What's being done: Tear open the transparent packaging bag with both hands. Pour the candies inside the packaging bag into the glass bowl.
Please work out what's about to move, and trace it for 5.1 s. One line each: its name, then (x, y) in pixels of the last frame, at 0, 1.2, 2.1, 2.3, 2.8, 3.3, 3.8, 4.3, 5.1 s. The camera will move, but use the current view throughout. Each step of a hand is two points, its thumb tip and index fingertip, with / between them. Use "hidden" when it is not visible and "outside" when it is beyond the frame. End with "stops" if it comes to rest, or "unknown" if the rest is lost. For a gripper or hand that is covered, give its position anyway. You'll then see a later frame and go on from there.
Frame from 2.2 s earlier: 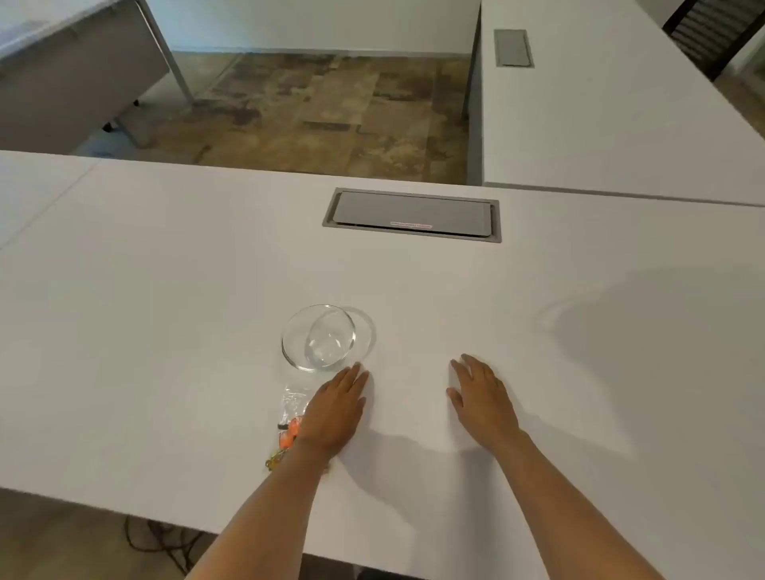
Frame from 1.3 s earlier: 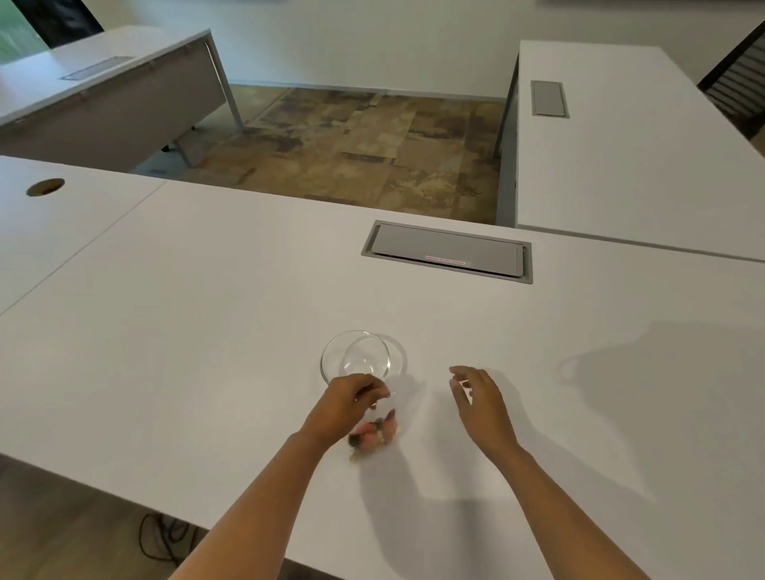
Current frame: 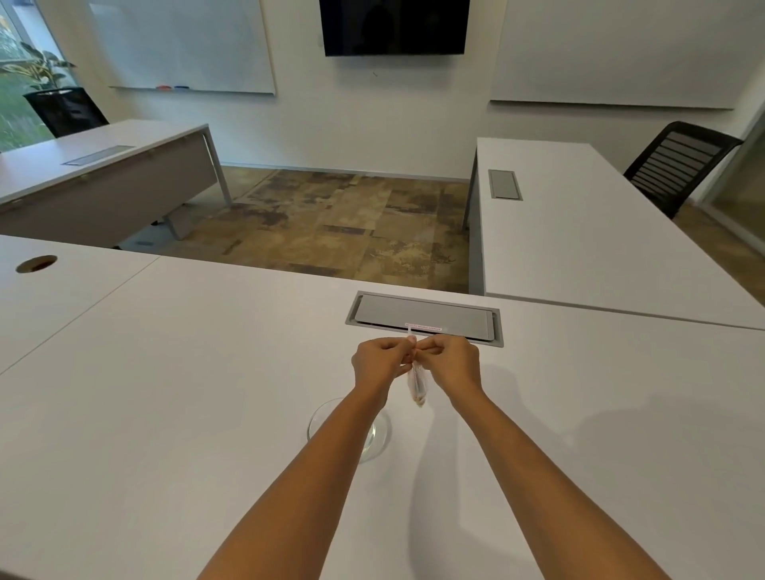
transparent plastic bag: (416, 375) (415, 387) (412, 395) (412, 391) (416, 400) (417, 395) (414, 376) (411, 369) (377, 393)
orange and gold wrapped candies: (417, 390) (416, 402) (413, 407) (413, 402) (415, 412) (417, 398) (410, 377) (412, 379) (391, 401)
left hand: (412, 338)/(410, 341) (416, 361)/(412, 355) (416, 377)/(413, 367) (416, 375)/(409, 364) (403, 371)/(403, 363) (409, 369)/(409, 362) (409, 357)/(401, 346) (391, 340)/(402, 339) (345, 373)/(347, 369)
right hand: (413, 346)/(416, 345) (418, 353)/(421, 354) (414, 362)/(417, 363) (416, 363)/(418, 364) (426, 374)/(425, 380) (434, 373)/(432, 365) (433, 365)/(432, 362) (424, 362)/(427, 344) (415, 376)/(409, 374)

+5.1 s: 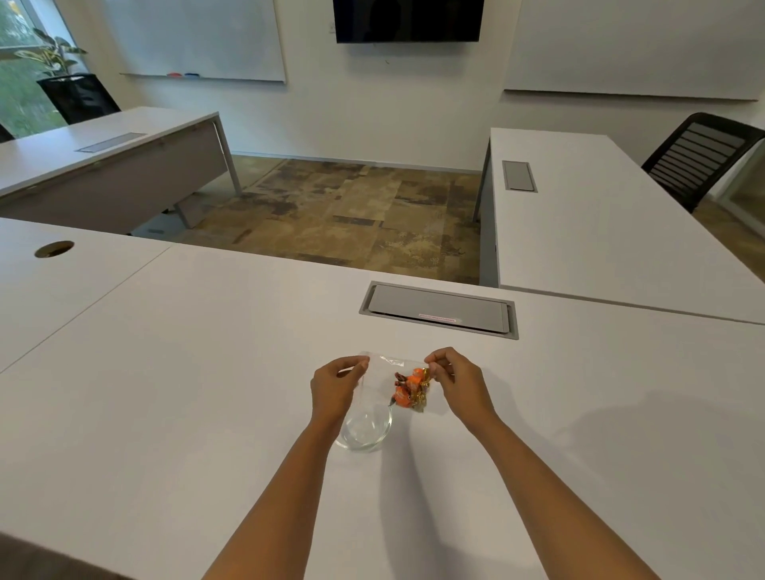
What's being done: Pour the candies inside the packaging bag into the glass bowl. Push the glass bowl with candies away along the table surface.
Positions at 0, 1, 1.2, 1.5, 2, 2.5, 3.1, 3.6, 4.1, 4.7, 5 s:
transparent plastic bag: (396, 381) (363, 394) (364, 395) (365, 399) (368, 391) (361, 393) (363, 380) (380, 423) (370, 494) (357, 491) (353, 490)
orange and gold wrapped candies: (410, 390) (376, 407) (373, 409) (370, 410) (373, 411) (360, 419) (357, 426) stops
left hand: (364, 362)/(366, 357) (335, 402)/(338, 398) (333, 403)/(338, 399) (336, 399)/(344, 396) (339, 394)/(346, 394) (342, 403)/(342, 396) (347, 390)/(346, 383) (353, 421)/(347, 398) (331, 495)/(342, 466) (304, 495)/(318, 467) (318, 495)/(316, 463)
right hand: (434, 366)/(427, 364) (383, 366)/(379, 364) (379, 368)/(376, 366) (389, 371)/(386, 366) (397, 391)/(391, 386) (384, 376)/(377, 373) (395, 369)/(393, 365) (417, 406)/(413, 406) (409, 488)/(404, 480) (393, 494)/(391, 477) (388, 492)/(396, 468)

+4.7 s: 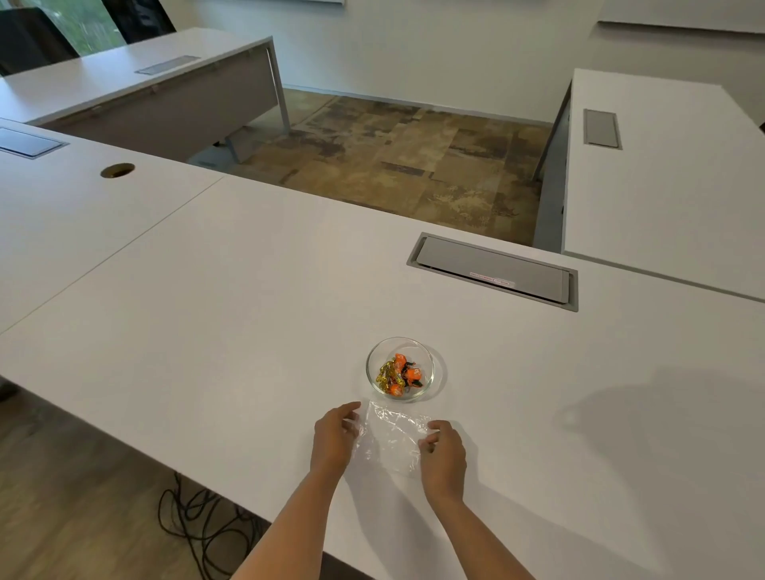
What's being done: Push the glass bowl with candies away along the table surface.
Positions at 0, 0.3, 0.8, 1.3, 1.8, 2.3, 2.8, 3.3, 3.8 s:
clear glass bowl: (400, 368) (400, 368) (402, 366) (417, 358) (568, 320) (711, 351) (733, 374) (723, 378) (712, 374)
orange and gold wrapped candies: (398, 374) (398, 374) (400, 374) (413, 365) (558, 326) (693, 358) (715, 381) (705, 386) (694, 381)
left hand: (342, 431)/(356, 408) (354, 433)/(355, 403) (372, 354)/(372, 351) (385, 343)/(389, 345) (531, 300)/(531, 303) (663, 332)/(653, 332) (678, 361)/(669, 356) (668, 368)/(661, 362) (661, 363)/(653, 358)
right hand: (427, 445)/(427, 429) (424, 442)/(433, 421) (397, 404)/(432, 362) (405, 394)/(436, 350) (554, 353)/(589, 318) (697, 387)/(724, 352) (725, 413)/(739, 376) (717, 419)/(726, 379) (704, 414)/(714, 375)

